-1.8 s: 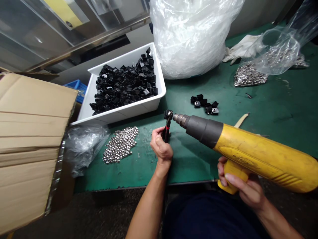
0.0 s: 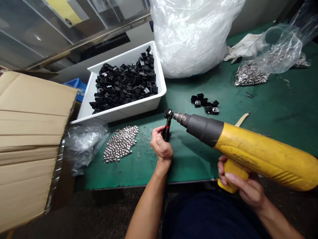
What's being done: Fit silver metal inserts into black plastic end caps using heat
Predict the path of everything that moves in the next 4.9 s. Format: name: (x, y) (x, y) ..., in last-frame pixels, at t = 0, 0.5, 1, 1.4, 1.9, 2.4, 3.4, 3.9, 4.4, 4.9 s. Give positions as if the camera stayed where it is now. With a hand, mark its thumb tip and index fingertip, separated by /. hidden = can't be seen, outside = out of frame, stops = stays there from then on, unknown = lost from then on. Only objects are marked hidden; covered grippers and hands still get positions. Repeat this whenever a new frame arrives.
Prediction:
yellow heat gun: (248, 151) (248, 152) (248, 152) (249, 151) (261, 141) (256, 143) (247, 148) (249, 144) stops
red and black pliers: (167, 127) (167, 128) (167, 128) (162, 129) (168, 129) (167, 143) (162, 126) stops
black end cap with silver insert: (169, 113) (169, 113) (169, 113) (162, 114) (170, 119) (175, 134) (170, 123) (173, 124) stops
left hand: (158, 134)/(165, 128) (158, 134)/(165, 128) (158, 134)/(165, 128) (154, 131)/(164, 129) (172, 135)/(165, 127) (173, 141)/(167, 139) (163, 127)/(162, 124) stops
right hand: (228, 173)/(222, 161) (228, 173)/(222, 162) (228, 173)/(222, 162) (230, 173)/(224, 161) (249, 168)/(238, 156) (247, 172)/(235, 159) (240, 176)/(228, 162) (241, 173)/(230, 160) stops

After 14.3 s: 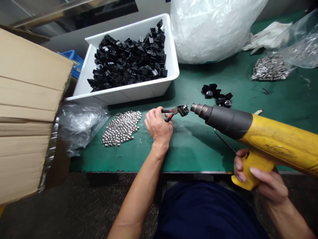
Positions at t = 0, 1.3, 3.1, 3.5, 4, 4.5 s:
yellow heat gun: (264, 136) (264, 138) outside outside outside outside
red and black pliers: (169, 114) (170, 114) hidden (173, 125) (192, 138) (189, 137)
black end cap with silver insert: (183, 110) (184, 110) hidden (172, 110) (194, 121) (187, 116)
metal hex key: (228, 145) (228, 145) (228, 145) (228, 145) (224, 138) (223, 135)
right hand: (252, 168)/(241, 154) (251, 167)/(240, 154) outside outside (219, 144)/(222, 142) (227, 140)/(225, 141)

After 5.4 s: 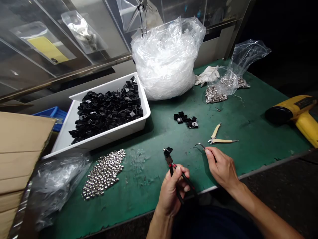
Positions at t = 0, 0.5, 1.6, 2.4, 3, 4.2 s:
red and black pliers: (173, 169) (167, 176) (178, 176) (182, 173) (180, 172) (175, 171)
black end cap with silver insert: (168, 151) (166, 159) (181, 160) (184, 159) (182, 157) (175, 155)
metal hex key: (204, 147) (204, 155) (198, 164) (201, 162) (198, 160) (189, 161)
left hand: (180, 167)/(183, 172) (179, 172)/(179, 175) (183, 173)/(184, 176) (184, 173)/(185, 178) (183, 170)/(184, 176) (178, 168)/(180, 173)
right hand: (208, 152)/(205, 150) (209, 163)/(202, 156) (204, 172)/(194, 169) (207, 171)/(197, 166) (203, 170)/(194, 165) (193, 172)/(184, 165)

